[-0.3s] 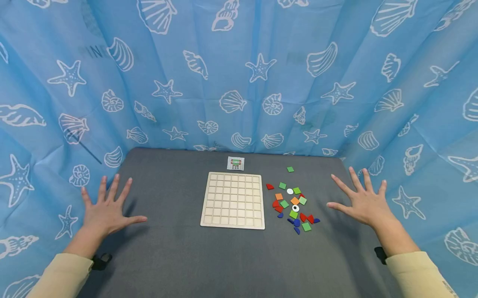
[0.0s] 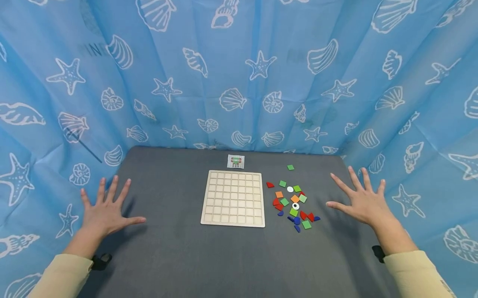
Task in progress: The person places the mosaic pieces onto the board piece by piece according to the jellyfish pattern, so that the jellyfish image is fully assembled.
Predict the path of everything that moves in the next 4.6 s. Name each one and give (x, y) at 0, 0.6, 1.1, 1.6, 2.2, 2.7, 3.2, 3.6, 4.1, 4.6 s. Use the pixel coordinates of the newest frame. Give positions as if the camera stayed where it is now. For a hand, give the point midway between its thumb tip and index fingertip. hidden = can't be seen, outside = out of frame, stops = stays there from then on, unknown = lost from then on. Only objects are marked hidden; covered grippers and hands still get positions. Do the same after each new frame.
red quarter-circle tile: (270, 185) (270, 185) (270, 185) (270, 185) (270, 185) (270, 185) (269, 185) (268, 181) (255, 179) (249, 182)
left hand: (141, 198) (156, 203) (182, 207) (204, 210) (214, 209) unknown

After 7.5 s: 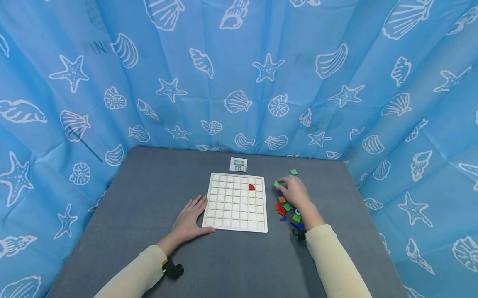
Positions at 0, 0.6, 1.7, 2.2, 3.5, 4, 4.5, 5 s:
green square tile: (276, 184) (261, 181) (244, 186) stops
right hand: (281, 185) (265, 183) (247, 186) (248, 183) (293, 185) (304, 192) (304, 193) (301, 187)

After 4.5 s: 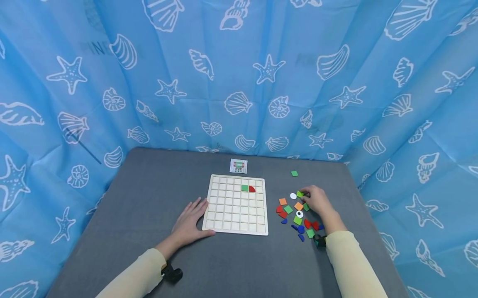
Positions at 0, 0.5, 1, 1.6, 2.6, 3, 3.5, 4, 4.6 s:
lime green square tile: (300, 194) (297, 187) (283, 183) (266, 182) (241, 186) (238, 187) stops
right hand: (305, 195) (302, 189) (288, 184) (271, 183) (246, 185) (242, 188) (242, 182) (259, 175) (286, 173)

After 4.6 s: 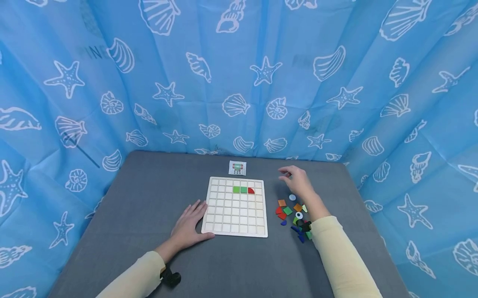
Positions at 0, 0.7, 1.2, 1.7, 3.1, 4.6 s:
green square tile: (293, 174) (293, 175) (293, 175) (290, 179) (263, 176) (230, 189)
right hand: (284, 174) (295, 174) (298, 177) (296, 180) (268, 178) (234, 189)

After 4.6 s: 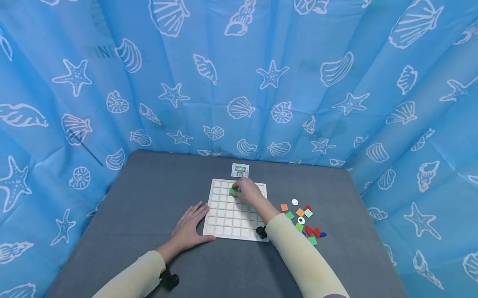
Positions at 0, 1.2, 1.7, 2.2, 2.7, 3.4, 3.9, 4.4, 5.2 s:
red quarter-circle tile: (280, 215) (280, 215) (280, 215) (280, 215) (280, 215) (279, 213) (280, 212) (278, 211) (252, 195)
right hand: (236, 191) (248, 185) (275, 196) (298, 217) (285, 214) (284, 214) (285, 214) (283, 212) (256, 197)

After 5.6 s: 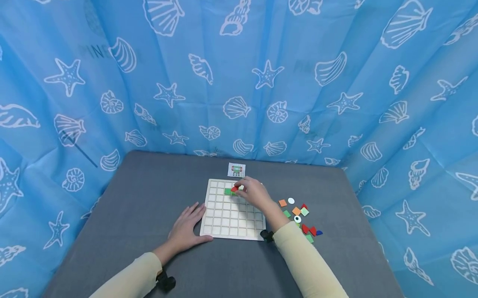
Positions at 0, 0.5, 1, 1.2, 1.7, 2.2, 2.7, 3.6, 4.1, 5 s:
red quarter-circle tile: (235, 189) (220, 189) stops
orange square tile: (297, 211) (297, 211) (297, 211) (297, 211) (297, 211) (297, 211) (297, 211) (297, 211) (291, 205) (252, 198)
right hand: (239, 191) (225, 190) (223, 188) (225, 182) (235, 178) (253, 182) (275, 190) (300, 212) (293, 206) (255, 199)

